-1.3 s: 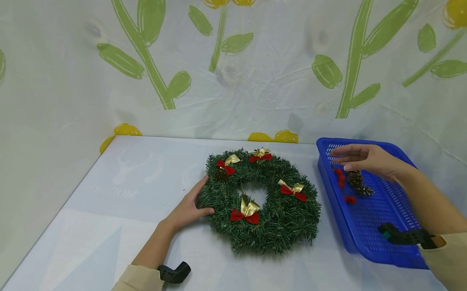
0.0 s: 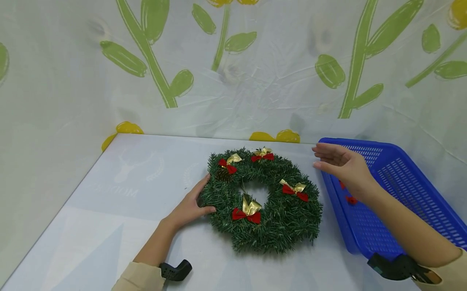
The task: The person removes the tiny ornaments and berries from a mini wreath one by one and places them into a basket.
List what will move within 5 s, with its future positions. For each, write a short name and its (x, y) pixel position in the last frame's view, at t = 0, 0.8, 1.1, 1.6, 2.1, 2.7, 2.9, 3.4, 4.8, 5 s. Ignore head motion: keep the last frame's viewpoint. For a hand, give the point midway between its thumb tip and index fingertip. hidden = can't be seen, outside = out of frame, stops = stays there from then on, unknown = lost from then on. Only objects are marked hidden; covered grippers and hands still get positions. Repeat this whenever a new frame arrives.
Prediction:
right hand: (314, 155) (303, 172) (295, 171) (281, 172) (260, 173) (235, 174) (231, 171) (224, 168) (220, 176) (219, 176)

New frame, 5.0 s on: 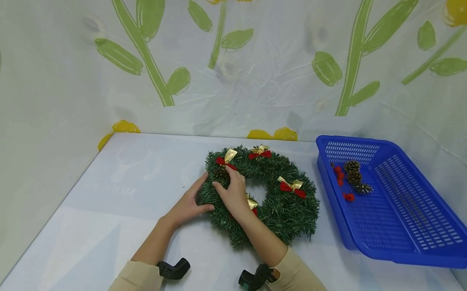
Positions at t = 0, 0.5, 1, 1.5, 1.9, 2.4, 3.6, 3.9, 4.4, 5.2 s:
small white-tipped pine cone: (222, 175) (222, 177) (221, 177) (223, 175) (223, 173) (221, 171) (226, 170) (228, 170) (241, 170) (263, 175)
right hand: (217, 174) (215, 175) (214, 176) (215, 174) (217, 172) (216, 172) (224, 170) (227, 171) (240, 173) (264, 177)

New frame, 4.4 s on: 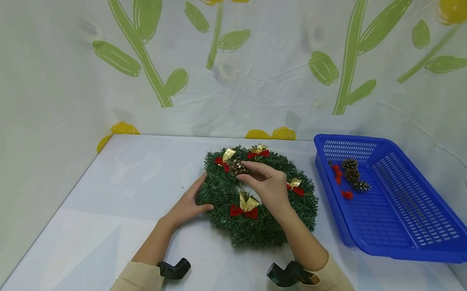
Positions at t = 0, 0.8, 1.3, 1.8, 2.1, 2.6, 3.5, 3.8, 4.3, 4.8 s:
small white-tipped pine cone: (239, 168) (261, 172) (271, 176) (284, 180) (289, 178) (305, 176) (344, 170) (347, 169) (363, 165) (371, 167)
right hand: (239, 172) (263, 176) (272, 179) (287, 180) (293, 180) (309, 179) (348, 171) (352, 170) (369, 166) (376, 170)

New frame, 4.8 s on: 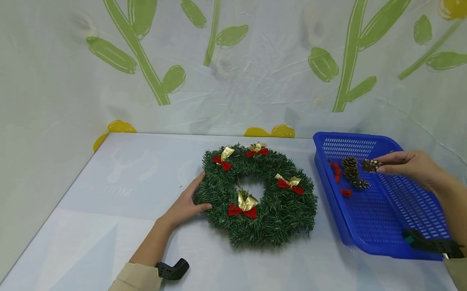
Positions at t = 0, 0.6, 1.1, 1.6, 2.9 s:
small white-tipped pine cone: (371, 166) (370, 184) (371, 191) hidden (364, 201)
right hand: (376, 169) (376, 185) (375, 193) unknown

